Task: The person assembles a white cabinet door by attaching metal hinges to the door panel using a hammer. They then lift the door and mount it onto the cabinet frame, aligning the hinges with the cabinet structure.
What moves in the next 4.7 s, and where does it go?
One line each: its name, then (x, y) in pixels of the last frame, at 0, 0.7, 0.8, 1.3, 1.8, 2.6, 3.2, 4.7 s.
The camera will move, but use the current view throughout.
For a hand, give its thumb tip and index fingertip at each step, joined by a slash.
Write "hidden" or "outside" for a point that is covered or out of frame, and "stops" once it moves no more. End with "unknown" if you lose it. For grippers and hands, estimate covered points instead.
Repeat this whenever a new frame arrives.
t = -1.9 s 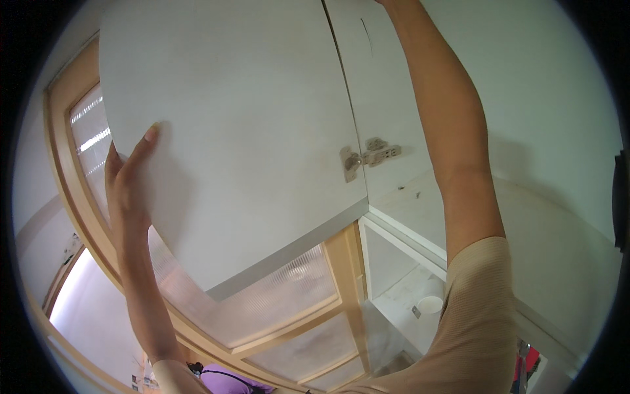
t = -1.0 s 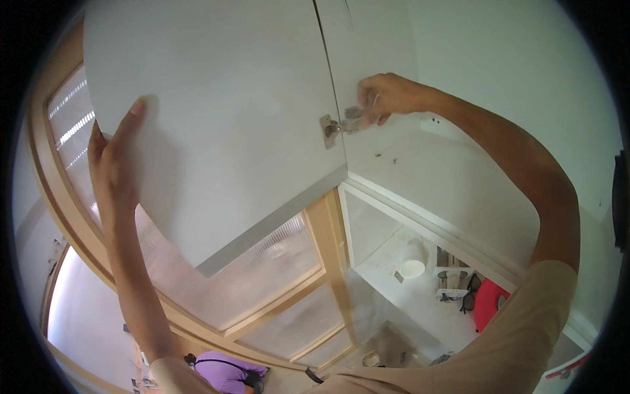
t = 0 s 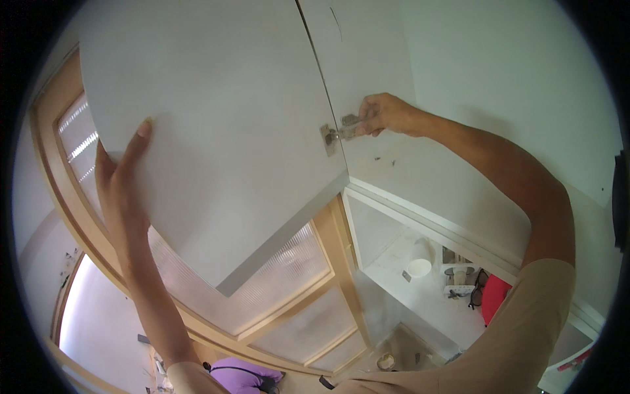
white cabinet door with hinges: (217, 113) (211, 114) (209, 116) (214, 115) (213, 114) (227, 121) (245, 125) (218, 119)
left hand: (151, 125)/(122, 122) (148, 125)/(126, 117) (147, 127)/(124, 122) (148, 128)/(116, 129) (149, 127)/(109, 130) (168, 111)/(121, 107) (183, 105)/(137, 85) (149, 116)/(104, 114)
right hand: (358, 131)/(362, 122) outside outside outside outside outside outside outside

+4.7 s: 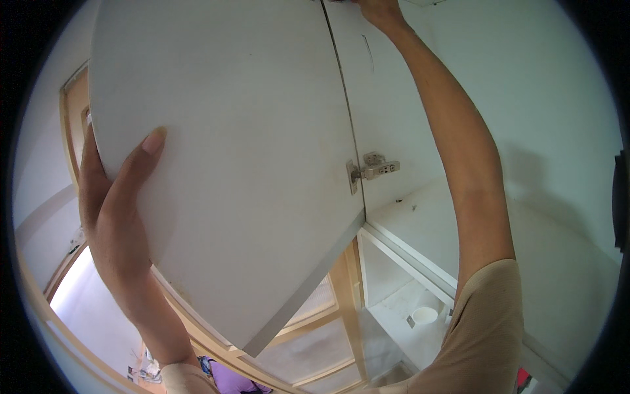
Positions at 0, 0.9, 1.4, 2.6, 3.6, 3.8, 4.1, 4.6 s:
white cabinet door with hinges: (228, 148) (233, 146) (216, 148) (220, 151) (195, 172) (197, 178) (207, 164) (221, 160)
left hand: (155, 137)/(114, 121) (163, 130)/(125, 118) (141, 140)/(111, 124) (137, 141)/(112, 129) (123, 133)/(106, 93) (131, 131)/(126, 90) (148, 127)/(137, 91) (153, 112)/(133, 85)

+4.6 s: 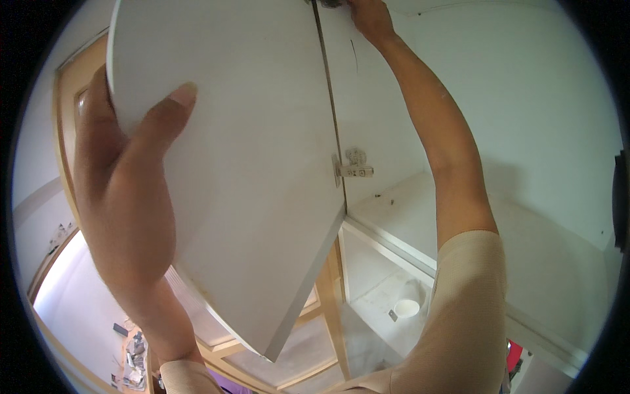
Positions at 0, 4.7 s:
white cabinet door with hinges: (241, 143) (225, 197)
left hand: (187, 86)/(152, 63) (145, 153)/(119, 133)

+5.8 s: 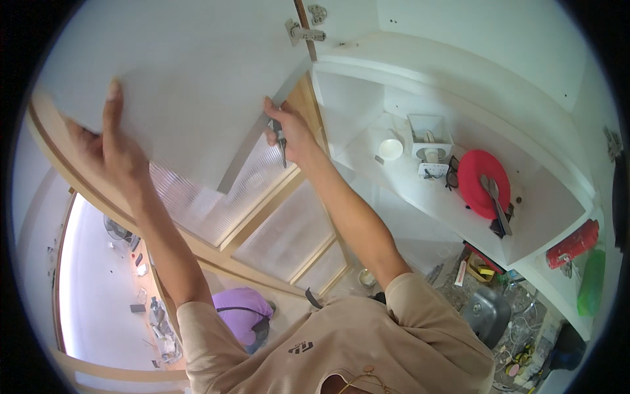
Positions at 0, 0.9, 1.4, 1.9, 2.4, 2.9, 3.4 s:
white cabinet door with hinges: (175, 57) (175, 208) (231, 275) (261, 299) (288, 306) (286, 311) (286, 351)
small dark screwdriver: (280, 138) (327, 232) (357, 245) hidden hidden hidden hidden
left hand: (114, 86)/(96, 86) (160, 298)/(164, 285) (208, 311)/(207, 290) (226, 321)/(231, 302) (228, 315)/(234, 305) (233, 317)/(236, 314) (246, 351)/(253, 352)
right hand: (267, 100)/(265, 102) (308, 233)/(313, 227) (339, 251)/(340, 241) (353, 269)/(353, 259) (369, 280)/(365, 265) (380, 278)/(374, 267) (374, 283)/(369, 273)

